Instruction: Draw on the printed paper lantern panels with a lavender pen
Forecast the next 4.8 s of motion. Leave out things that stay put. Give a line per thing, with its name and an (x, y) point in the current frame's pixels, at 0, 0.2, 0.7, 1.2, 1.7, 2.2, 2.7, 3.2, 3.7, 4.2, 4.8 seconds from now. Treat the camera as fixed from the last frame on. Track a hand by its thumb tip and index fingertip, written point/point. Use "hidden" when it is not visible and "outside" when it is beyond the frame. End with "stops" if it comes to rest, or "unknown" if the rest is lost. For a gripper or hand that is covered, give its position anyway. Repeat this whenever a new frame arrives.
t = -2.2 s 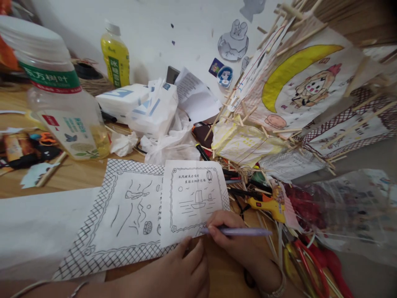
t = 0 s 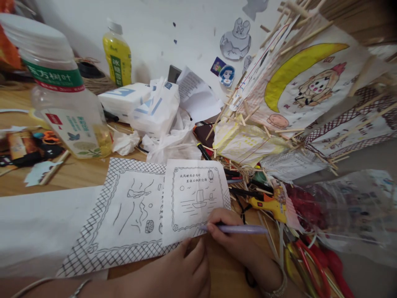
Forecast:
lavender pen: (236, 228) (236, 228) (237, 228) (238, 228) (238, 226) (239, 220) (234, 227) (237, 228) (256, 217) (258, 210) (263, 257)
paper panel with sailboat drawing: (196, 199) (196, 199) (196, 199) (196, 199) (196, 199) (196, 199) (196, 199) (196, 199) (199, 197) (203, 195) (207, 200)
right hand: (206, 223)/(211, 233) (206, 221)/(211, 233) (207, 221)/(213, 234) (211, 221)/(216, 233) (214, 221)/(217, 233) (217, 218)/(217, 231) (205, 224)/(208, 233) (214, 218)/(214, 217) (243, 191)/(236, 189) (242, 191)/(234, 188) (252, 240)/(247, 226)

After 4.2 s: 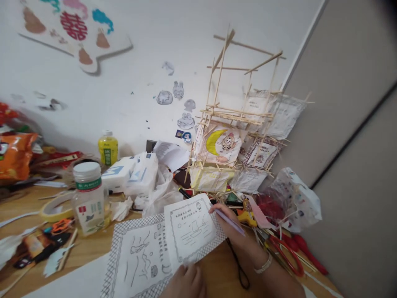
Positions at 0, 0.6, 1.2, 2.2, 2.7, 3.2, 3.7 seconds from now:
lavender pen: (230, 222) (241, 255) hidden (234, 293) (233, 295) (238, 295) (255, 285)
paper panel with sailboat drawing: (193, 228) (197, 231) (199, 230) (203, 232) (202, 232) (189, 217) (207, 281)
left hand: (201, 289)/(198, 284) (181, 283)/(188, 271) (177, 261)/(184, 249) (176, 226)/(176, 219) (189, 248)/(180, 220) (180, 247)/(184, 229) (191, 278)/(194, 278)
right hand: (216, 213)/(211, 212) (232, 246)/(226, 237) unknown

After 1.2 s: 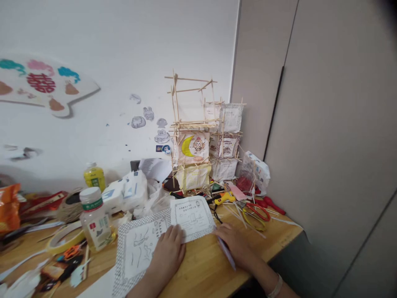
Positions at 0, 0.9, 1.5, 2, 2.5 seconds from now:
lavender pen: hidden (226, 247) (225, 250) (229, 248) (236, 235)
paper panel with sailboat drawing: (193, 218) (196, 218) (195, 218) (182, 209) (204, 245)
left hand: (181, 244)/(184, 236) (174, 220)/(173, 217) (187, 231)/(177, 217) (180, 231)/(180, 220) (191, 245)/(195, 248)

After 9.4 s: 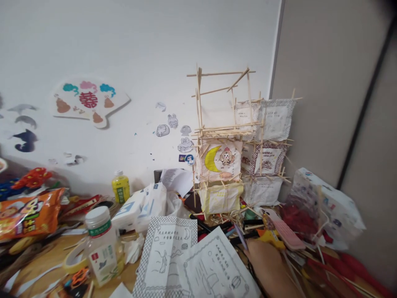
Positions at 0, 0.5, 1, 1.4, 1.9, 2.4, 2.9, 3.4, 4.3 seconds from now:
lavender pen: (241, 237) hidden hidden hidden hidden (259, 275) stops
paper panel with sailboat drawing: (217, 269) (217, 269) (213, 280) outside outside outside outside (214, 283) (231, 268)
paper panel with moon and landscape drawing: (166, 257) (166, 257) (166, 257) (166, 257) (166, 257) (166, 257) (166, 257) (172, 257) outside
black marker with yellow end: hidden hidden (212, 207) (225, 246) (233, 297) outside outside (230, 247) (212, 261)
right hand: (249, 249)/(247, 254) (208, 230)/(206, 226) (209, 204)/(205, 209) (221, 259)/(215, 255) outside outside outside (235, 258)/(229, 250) (203, 250)/(197, 259)

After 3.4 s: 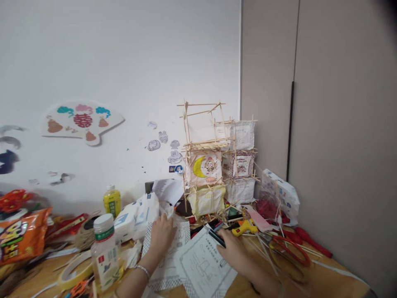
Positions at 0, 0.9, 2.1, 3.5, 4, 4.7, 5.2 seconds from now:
paper panel with sailboat drawing: (206, 265) (218, 246) (213, 242) (197, 253) stops
paper panel with moon and landscape drawing: (169, 257) (195, 296) outside outside outside outside outside
black marker with yellow end: (217, 238) (203, 247) (200, 238) (192, 252) (208, 255) (213, 268) (213, 268)
left hand: (177, 224)/(174, 217) (183, 246)/(181, 244) (165, 267)/(150, 275) outside outside outside outside
right hand: (222, 245)/(217, 240) (196, 239)/(191, 250) (189, 253)/(186, 253) (193, 255)/(187, 253) (199, 247)/(202, 240) (194, 286)/(197, 294) (197, 283)/(200, 292)

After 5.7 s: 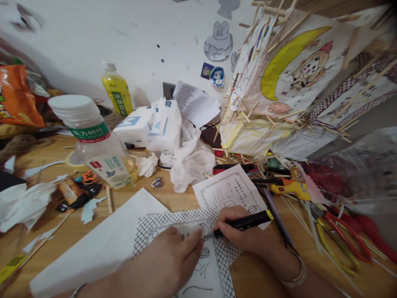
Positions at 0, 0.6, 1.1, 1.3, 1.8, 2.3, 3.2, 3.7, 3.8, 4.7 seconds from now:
left hand: (197, 247)/(198, 252) (196, 248)/(198, 254) (195, 247)/(199, 253) (195, 247)/(198, 253) (194, 248)/(199, 249) (193, 249)/(198, 252) (188, 257)/(197, 247) (189, 256)/(198, 247) (189, 254)/(197, 246) (192, 254)/(198, 247)

